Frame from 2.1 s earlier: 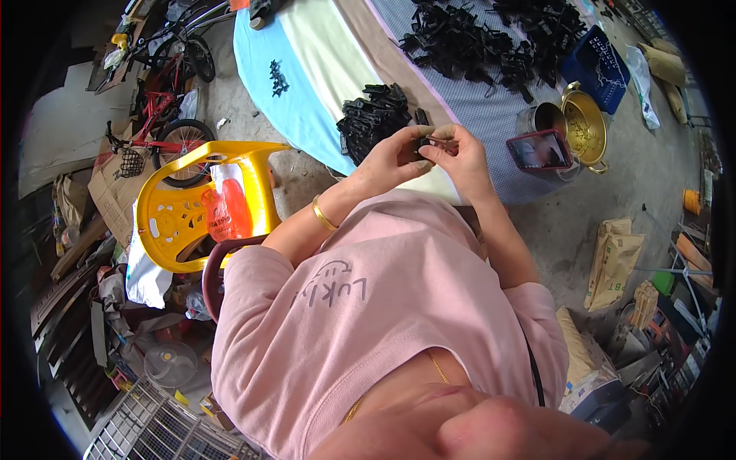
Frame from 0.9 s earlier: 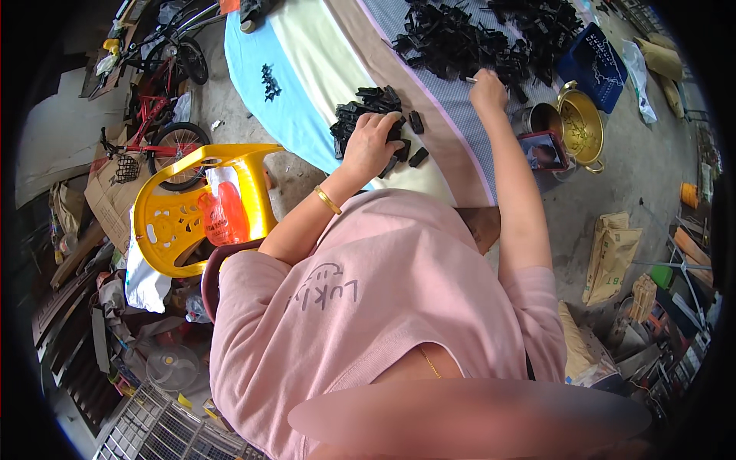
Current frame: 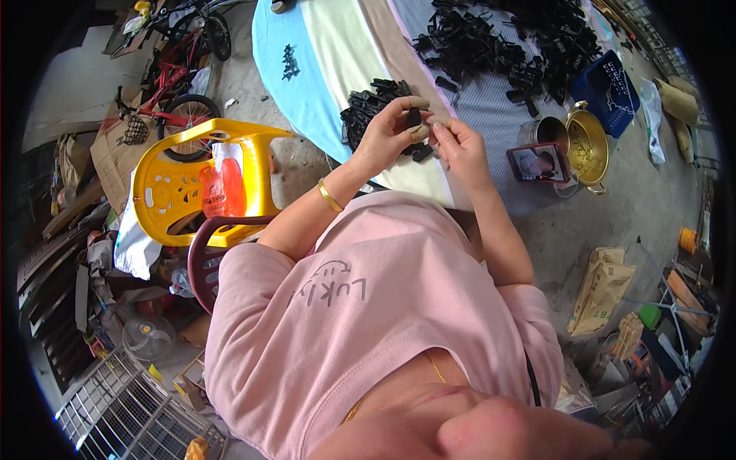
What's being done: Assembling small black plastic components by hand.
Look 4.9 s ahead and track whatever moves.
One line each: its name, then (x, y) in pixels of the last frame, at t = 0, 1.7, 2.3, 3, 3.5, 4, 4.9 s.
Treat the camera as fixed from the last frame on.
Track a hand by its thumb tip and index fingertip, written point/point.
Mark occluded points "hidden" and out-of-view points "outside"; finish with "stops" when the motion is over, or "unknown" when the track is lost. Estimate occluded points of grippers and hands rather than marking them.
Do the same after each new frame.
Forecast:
thin metal hand tool: (430, 124) (475, 172) (417, 137) (405, 167) (434, 101) (425, 110) (410, 109)
small black plastic part: (413, 117) (458, 173) (410, 129) (396, 130) (420, 151) (420, 151) hidden
small black plastic part: (447, 84) (447, 84) (447, 84) (447, 84) (437, 80) (409, 94) (389, 94)
left hand: (425, 130)/(425, 106) (453, 182)/(453, 174) (411, 138)/(414, 123) (389, 136)/(397, 119) (398, 125)/(399, 86) (412, 109)/(423, 87) (385, 118)/(397, 86)
right hand: (437, 127)/(429, 121) (466, 169)/(460, 160) (421, 139)/(418, 139) (406, 129)/(406, 137) (440, 92)/(445, 89) (433, 109)/(423, 111) (394, 111)/(397, 111)

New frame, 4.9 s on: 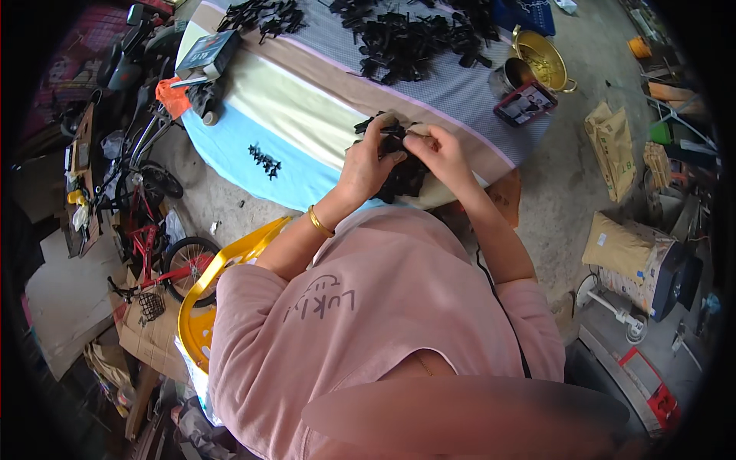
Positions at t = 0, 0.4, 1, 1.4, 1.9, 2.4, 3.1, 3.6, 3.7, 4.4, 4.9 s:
thin metal hand tool: (416, 135) (436, 141) (420, 140) (409, 146) (413, 150) (415, 160) (423, 136) (429, 140) (428, 145) stops
small black plastic part: (394, 133) (418, 140) (399, 154) (394, 144) (397, 144) hidden hidden hidden hidden hidden hidden
small black plastic part: hidden hidden hidden hidden hidden (368, 70) (410, 118) (421, 131) (420, 134) (401, 143) (411, 146)
left hand: (401, 155)/(392, 122) (395, 164)/(397, 127) (398, 163)/(394, 159) (399, 153)/(398, 138) (398, 158)/(399, 144) (369, 74)/(356, 64) (410, 125)/(412, 115) (423, 159)/(423, 123) (425, 163)/(423, 124) (413, 152)/(410, 137) (416, 161)/(409, 125)
right hand: (405, 144)/(406, 143) (426, 149)/(424, 145) (417, 150)/(409, 144) (411, 147)/(409, 153) (411, 153)/(412, 151) (417, 165)/(411, 160) (417, 141)/(421, 129) (422, 145)/(425, 142) (421, 148)/(425, 147) (420, 149)/(416, 157) (416, 150)/(419, 144)

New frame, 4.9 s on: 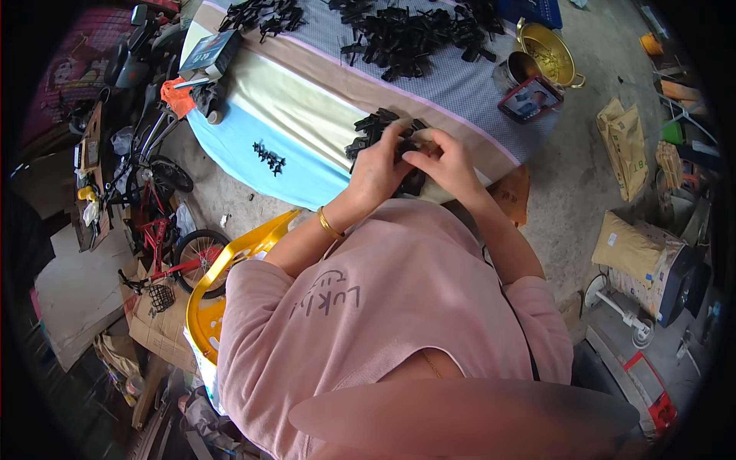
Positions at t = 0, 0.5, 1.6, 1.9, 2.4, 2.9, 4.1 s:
thin metal hand tool: (421, 145) (445, 145) (410, 142) (412, 145) (412, 157) (424, 150) (470, 161)
small black plastic part: (408, 145) (425, 159) (395, 141) (395, 137) hidden hidden hidden
small black plastic part: hidden hidden hidden hidden (369, 52) (378, 84) (446, 152)
left hand: (413, 160)/(405, 124) (411, 168)/(419, 156) (401, 147)/(398, 131) (395, 149)/(390, 123) (361, 62)/(367, 43) (384, 88)/(377, 75) (460, 162)/(450, 142)
right hand: (413, 149)/(417, 142) (434, 146)/(427, 139) (412, 142)/(410, 149) (407, 148)/(408, 149) (415, 161)/(416, 155) (424, 156)/(425, 149) (467, 150)/(464, 159)

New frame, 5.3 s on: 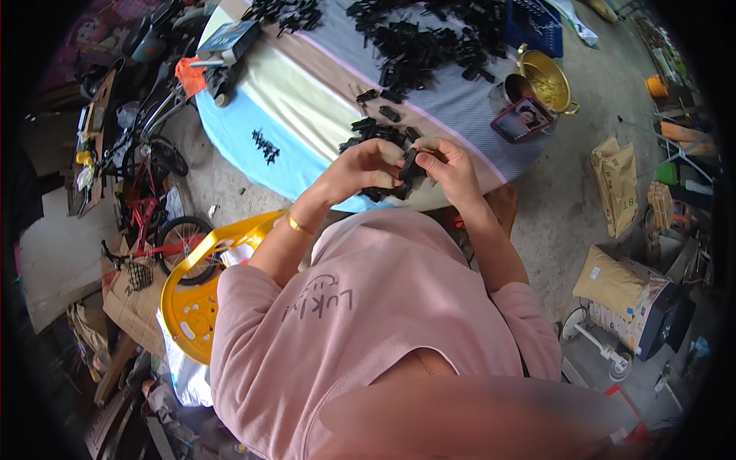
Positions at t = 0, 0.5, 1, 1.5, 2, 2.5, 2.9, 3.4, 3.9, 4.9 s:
thin metal hand tool: (430, 151) (415, 146) (405, 148) (401, 155) (396, 166) (420, 133) (421, 127) (413, 135) (408, 130) (404, 140)
small black plastic part: (408, 164) (395, 144) (392, 142) (387, 158) hidden hidden hidden hidden hidden hidden
small black plastic part: (368, 95) (368, 95) (368, 95) (368, 95) (372, 100) (401, 121) (403, 128) (397, 128) (391, 120) (392, 137)
left hand: (393, 185)/(401, 156) (394, 155)/(390, 152) (395, 150)/(396, 137) (390, 161)/(392, 146) (368, 100)/(371, 84) (408, 133)/(407, 111) (407, 142)/(401, 112) (404, 139)/(401, 123) (394, 128)/(392, 114) (402, 147)/(401, 130)
right hand: (417, 155)/(414, 146) (416, 149)/(409, 143) (408, 147)/(403, 151) (400, 156)/(401, 166) (398, 170)/(397, 165) (413, 134)/(419, 128) (418, 128)/(415, 131) (412, 135)/(410, 142) (407, 137)/(405, 139) (406, 142)/(403, 147)

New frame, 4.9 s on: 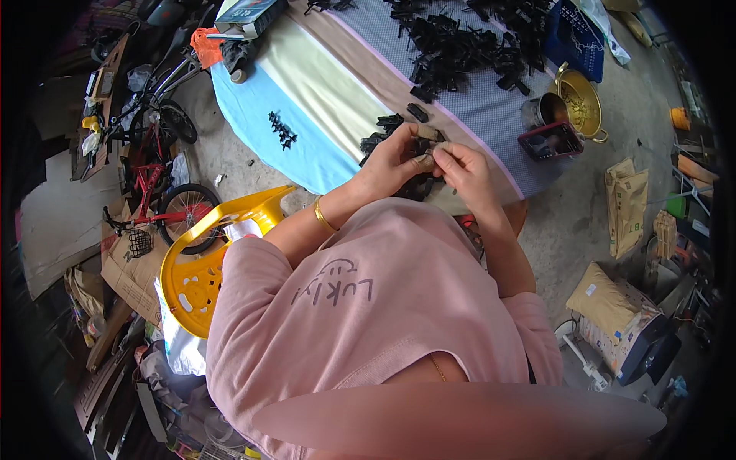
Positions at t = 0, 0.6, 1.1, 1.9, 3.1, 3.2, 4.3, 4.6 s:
thin metal hand tool: (435, 151) (420, 144) (435, 85) (438, 181) (426, 157) (426, 157) (427, 143) (423, 150)
small black plastic part: (423, 146) (406, 148) (448, 171) hidden hidden hidden hidden hidden
small black plastic part: (422, 94) (422, 94) (423, 94) (433, 138) (418, 140) (418, 140) (415, 136) (409, 143)
left hand: (433, 160)/(433, 140) (410, 154)/(410, 141) (411, 162)/(416, 132) (415, 162)/(441, 122) (417, 145)/(419, 131) (417, 145)/(419, 130) (422, 149)/(422, 129) (416, 151)/(415, 140)
right hand: (437, 153)/(432, 157) (420, 143)/(420, 156) (433, 87)/(442, 82) (428, 138)/(426, 144) (424, 145)/(423, 155) (425, 144)/(422, 153) stops

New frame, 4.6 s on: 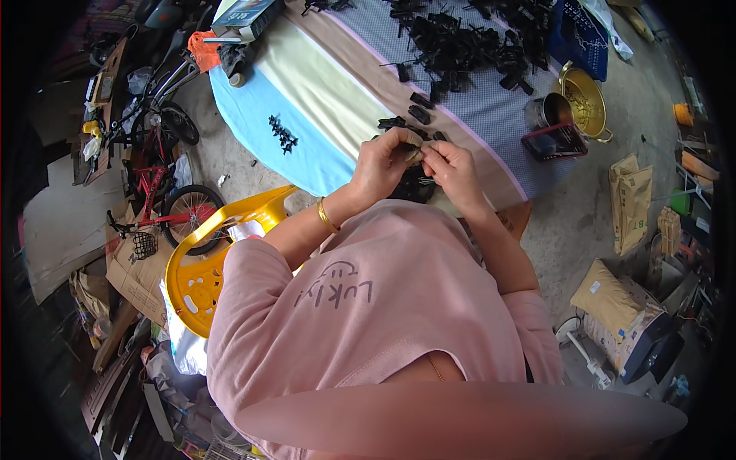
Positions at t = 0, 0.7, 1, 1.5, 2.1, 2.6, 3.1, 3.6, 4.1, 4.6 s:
thin metal hand tool: (424, 154) (437, 162) (446, 142) (435, 161) (453, 146) (437, 154) (449, 157) (445, 165) (438, 161) (431, 151)
small black plastic part: (403, 72) (405, 74) (421, 106) (425, 137) (431, 140) (425, 148) (408, 131) (430, 163) (423, 152) (419, 144)
left hand: (417, 155)/(417, 144) (402, 79)/(411, 71) (429, 114)/(430, 101) (431, 139)/(431, 128) (430, 152)/(432, 128) (430, 157)/(430, 143) (405, 123)/(420, 114) (433, 184)/(444, 149) (430, 166)/(433, 148) (425, 158)/(426, 139)
right hand: (424, 149)/(419, 157) (434, 164)/(435, 160) (438, 152)/(446, 139) (429, 167)/(437, 153) (451, 147)/(445, 146) (438, 154)/(431, 159) (443, 161)/(448, 149) (431, 169)/(439, 161) (439, 161)/(431, 167) (432, 153)/(424, 164)

